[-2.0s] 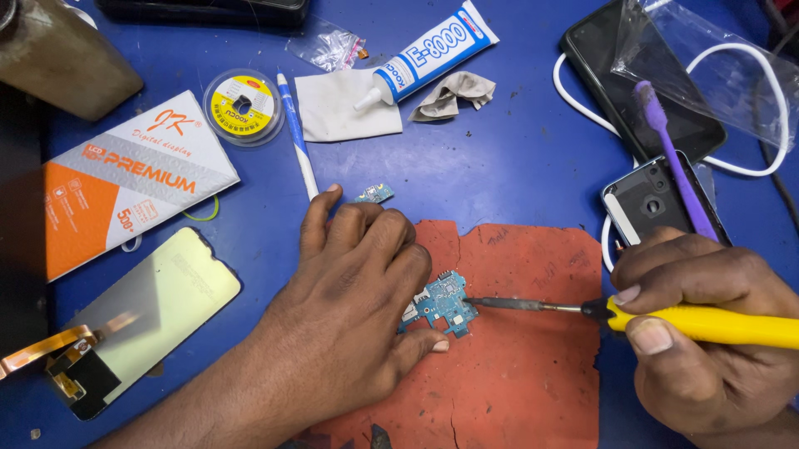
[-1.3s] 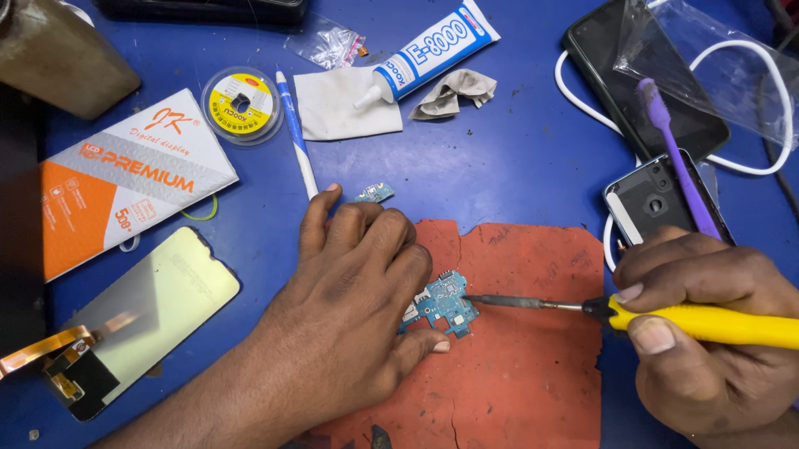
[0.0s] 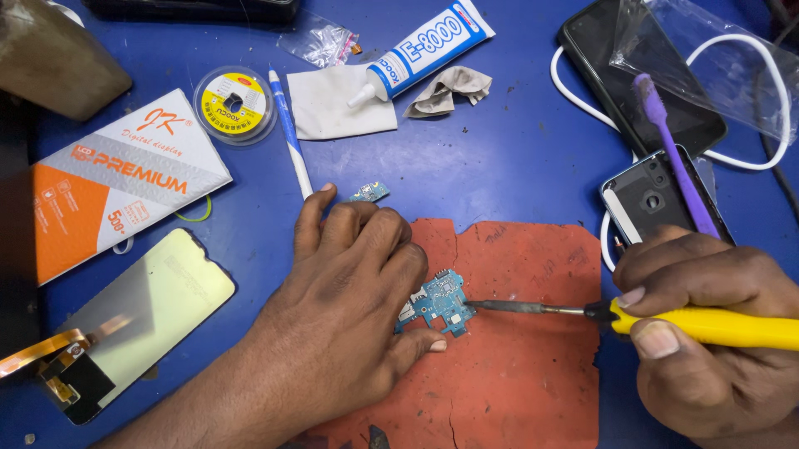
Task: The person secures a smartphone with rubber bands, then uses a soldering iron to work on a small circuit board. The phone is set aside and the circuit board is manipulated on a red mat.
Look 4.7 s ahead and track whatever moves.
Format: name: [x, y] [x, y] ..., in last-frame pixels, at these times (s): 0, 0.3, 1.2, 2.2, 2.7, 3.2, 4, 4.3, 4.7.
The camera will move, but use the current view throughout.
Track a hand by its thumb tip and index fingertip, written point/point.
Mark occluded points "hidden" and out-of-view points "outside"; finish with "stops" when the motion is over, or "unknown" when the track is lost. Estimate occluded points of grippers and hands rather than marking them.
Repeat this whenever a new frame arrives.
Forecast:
yellow-handled soldering iron: [637, 318] [637, 316] [636, 313] [639, 300] [640, 300] [640, 298] [641, 300] stops
right hand: [646, 317]/[652, 289] [644, 315]/[652, 289] [636, 306]/[637, 288] [611, 291]/[607, 277] [607, 292]/[604, 276] [607, 290]/[604, 273] [608, 296]/[605, 280] stops

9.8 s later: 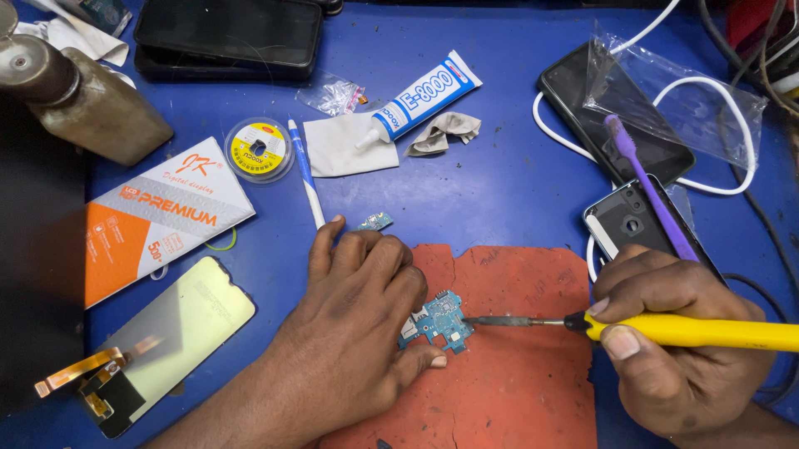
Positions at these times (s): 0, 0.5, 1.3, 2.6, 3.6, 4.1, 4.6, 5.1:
yellow-handled soldering iron: [635, 328] [634, 325] [634, 323] [634, 325] [636, 326] [636, 328] [654, 321] [691, 339]
blue L-shaped phone circuit board: [432, 318] [432, 318] [433, 319] [432, 319] [432, 319] [432, 319] [436, 323] [455, 346]
left hand: [442, 362]/[411, 295] [442, 364]/[413, 295] [442, 362]/[411, 298] [443, 361]/[411, 294] [442, 364]/[411, 296] [442, 364]/[411, 297] [433, 373]/[421, 297] [407, 366]/[474, 323]
right hand: [615, 323]/[613, 309] [612, 319]/[610, 305] [614, 316]/[610, 302] [613, 316]/[611, 304] [613, 320]/[610, 306] [616, 320]/[613, 306] [672, 320]/[673, 296] [720, 354]/[727, 327]

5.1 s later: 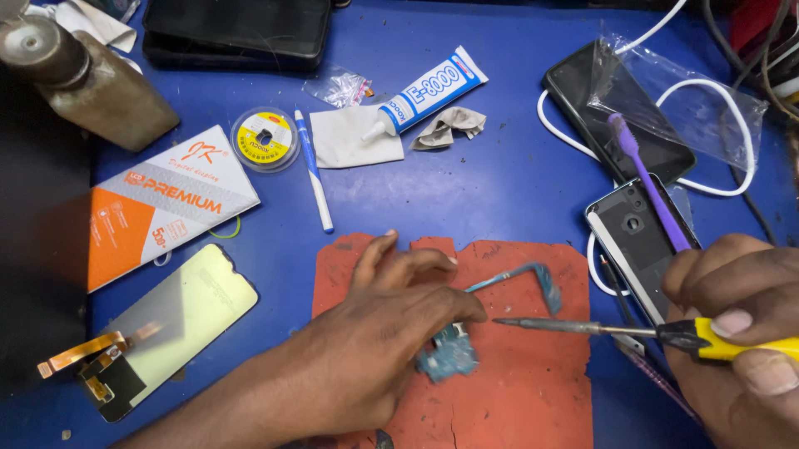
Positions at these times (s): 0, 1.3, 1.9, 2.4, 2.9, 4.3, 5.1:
yellow-handled soldering iron: [687, 335] [617, 350] [620, 351] [617, 351] [616, 351] [614, 347] [594, 317]
blue L-shaped phone circuit board: [454, 339] [480, 344] [480, 345] [479, 344] [479, 344] [478, 343] [478, 335]
left hand: [406, 358]/[474, 316] [409, 345]/[495, 281] [409, 350]/[495, 275] [410, 352]/[494, 276] [410, 352]/[493, 278] [410, 352]/[490, 279] [423, 348]/[496, 284]
right hand: [715, 350]/[723, 325] [617, 355]/[622, 327] [618, 356]/[622, 327] [616, 356]/[620, 327] [614, 356]/[617, 328] [610, 349]/[610, 326] [585, 312]/[589, 291]

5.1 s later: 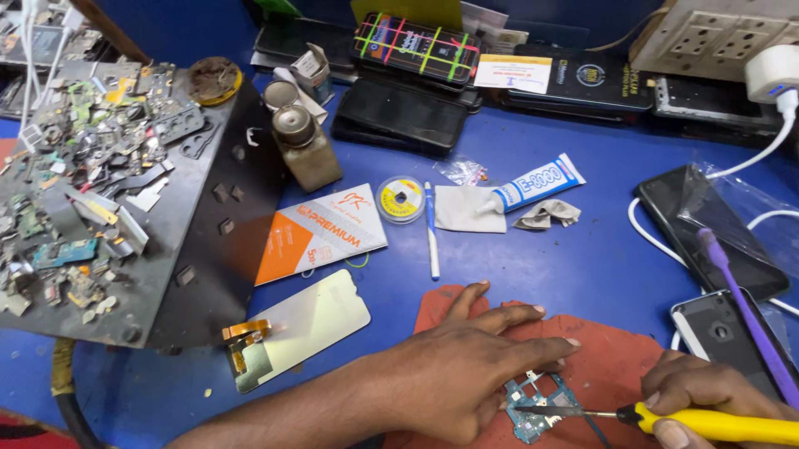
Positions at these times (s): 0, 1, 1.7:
yellow-handled soldering iron: [668, 420] [689, 436] [688, 439]
right hand: [658, 413]/[663, 391] [674, 435]/[673, 414] [675, 437]/[678, 416]

